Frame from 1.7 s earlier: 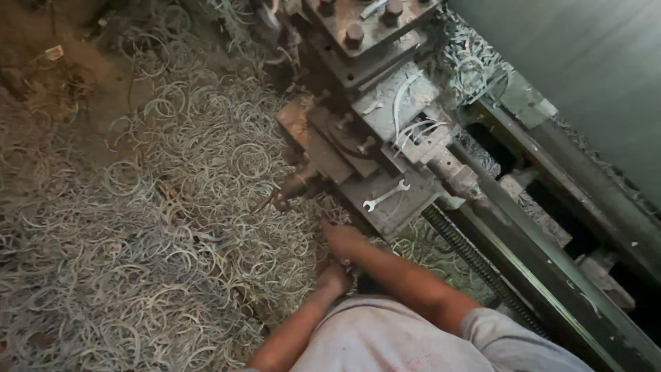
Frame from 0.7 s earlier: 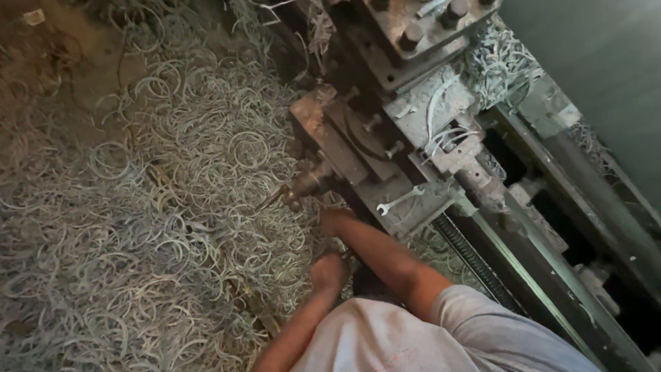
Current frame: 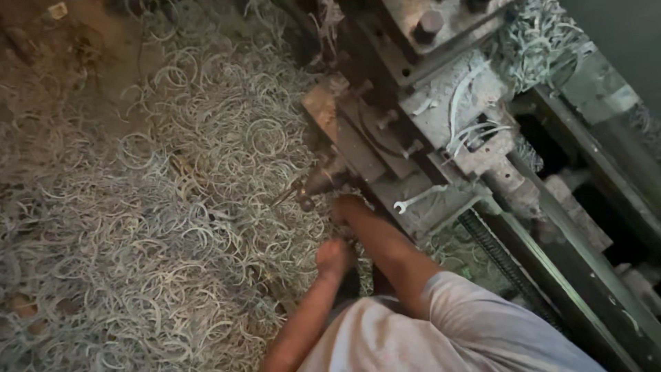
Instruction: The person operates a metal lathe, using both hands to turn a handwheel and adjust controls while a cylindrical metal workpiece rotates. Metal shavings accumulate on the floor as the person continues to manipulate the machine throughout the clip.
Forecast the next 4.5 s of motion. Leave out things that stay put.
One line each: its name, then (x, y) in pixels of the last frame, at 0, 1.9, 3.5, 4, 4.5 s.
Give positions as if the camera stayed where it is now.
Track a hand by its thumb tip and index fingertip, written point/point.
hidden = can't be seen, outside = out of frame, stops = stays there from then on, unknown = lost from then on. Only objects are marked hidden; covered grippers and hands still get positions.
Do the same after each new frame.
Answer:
dark metal lathe handwheel: (349, 234) (368, 230) stops
left hand: (350, 245)/(344, 250) (349, 231)/(341, 226) (372, 253)/(367, 242) (369, 261)/(367, 259) (369, 257)/(366, 256)
right hand: (341, 221)/(344, 214) outside unknown

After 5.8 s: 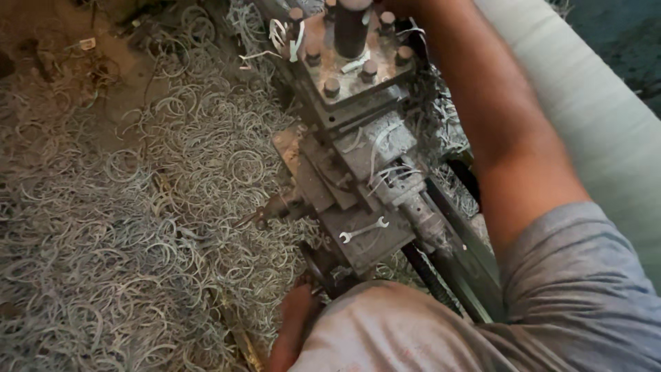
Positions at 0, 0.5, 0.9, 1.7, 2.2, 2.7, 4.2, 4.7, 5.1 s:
dark metal lathe handwheel: (318, 269) (312, 268) (313, 271) (312, 271) (303, 274) (308, 276) (302, 273) (303, 272) (303, 268)
left hand: (321, 299)/(311, 291) (315, 295)/(307, 289) (311, 299)/(310, 284) (314, 289)/(305, 283) (314, 299)/(306, 293) (280, 269)/(276, 262) (312, 306)/(304, 303) (294, 277)/(289, 275) (288, 258)/(281, 260)
right hand: (419, 13)/(422, 12) (462, 57)/(465, 55) (406, 49)/(405, 40) (515, 368)/outside (407, 338)/(407, 351) (353, 323)/(350, 299) (313, 302)/(307, 269) (293, 267)/(294, 243) (302, 275)/(306, 252)

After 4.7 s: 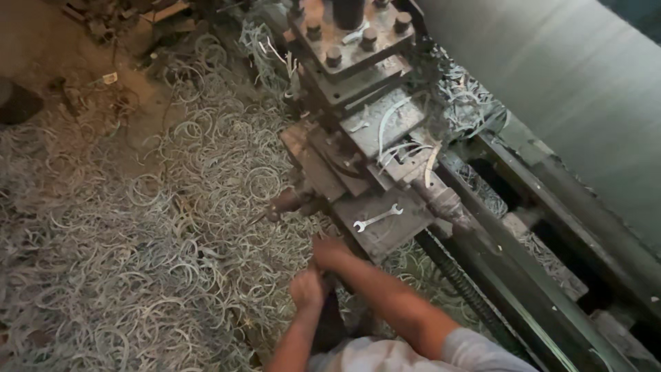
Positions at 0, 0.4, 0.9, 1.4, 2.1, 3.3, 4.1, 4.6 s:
left hand: (319, 274)/(315, 273) (313, 255)/(306, 258) (318, 254)/(303, 253) (310, 254)/(303, 256) (316, 263)/(309, 260) (331, 281)/(319, 277) (346, 292)/(338, 277) (343, 287)/(340, 279)
right hand: (318, 262)/(317, 240) (327, 269)/(330, 246) (349, 293)/(345, 268) (348, 291)/(339, 262) (327, 271)/(320, 241) (318, 255)/(321, 251) (332, 265)/(325, 243) (341, 277)/(328, 244)

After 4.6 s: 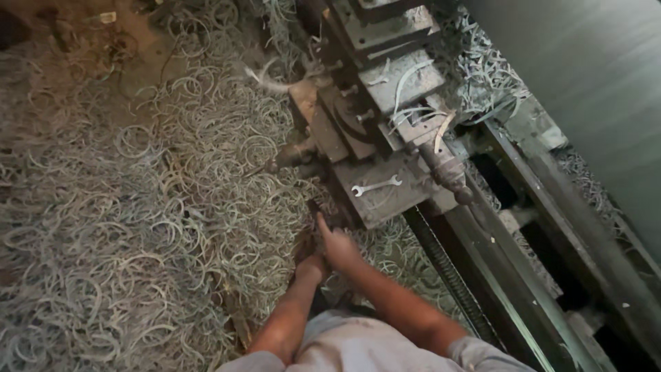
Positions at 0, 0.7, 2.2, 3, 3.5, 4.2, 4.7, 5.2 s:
left hand: (330, 262)/(328, 255) (321, 255)/(318, 253) (301, 221)/(298, 221) (300, 224)/(296, 224) (305, 233)/(299, 232) (315, 239)/(312, 230) (326, 256)/(314, 249) (330, 257)/(320, 239)
right hand: (331, 249)/(323, 214) (310, 219)/(312, 205) (338, 260)/(337, 235) (339, 263)/(330, 233) (321, 240)/(313, 208) (309, 233)/(308, 212) (307, 217)/(310, 214) (320, 229)/(318, 209)

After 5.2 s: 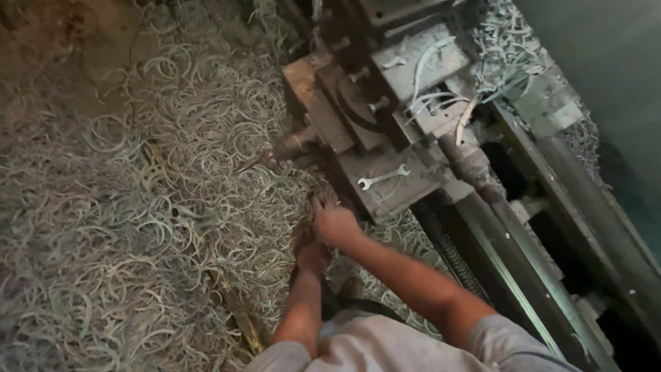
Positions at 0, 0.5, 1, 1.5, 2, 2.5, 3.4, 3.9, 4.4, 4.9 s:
left hand: (329, 243)/(317, 226) (330, 249)/(315, 225) (328, 247)/(315, 228) (322, 237)/(317, 236) (317, 230)/(313, 232) (305, 222)/(303, 225) (295, 206)/(292, 204) (294, 214)/(290, 211) (302, 219)/(296, 218) (306, 226)/(305, 219)
right hand: (321, 219)/(317, 198) (331, 240)/(330, 211) (324, 224)/(317, 193) (315, 206)/(312, 192) (312, 201)/(313, 196) (310, 190)/(313, 185) (344, 258)/(341, 234) (337, 254)/(330, 231) (336, 246)/(325, 212) (315, 222)/(310, 188)

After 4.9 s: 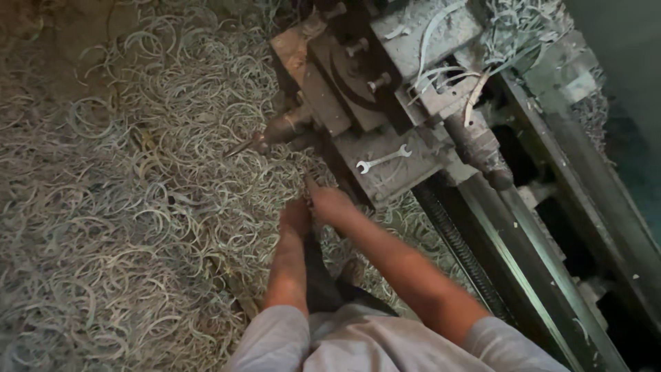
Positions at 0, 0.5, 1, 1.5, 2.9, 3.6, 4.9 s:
left hand: (307, 212)/(305, 205) (314, 219)/(311, 217) (321, 226)/(314, 222) (326, 229)/(318, 209) (314, 216)/(307, 216) (295, 197)/(293, 200) (292, 192)/(289, 192)
right hand: (316, 209)/(310, 174) (311, 201)/(309, 186) (304, 179)/(306, 176) (323, 217)/(319, 185) (301, 186)/(301, 178) (310, 181)/(316, 173) (339, 232)/(329, 202)

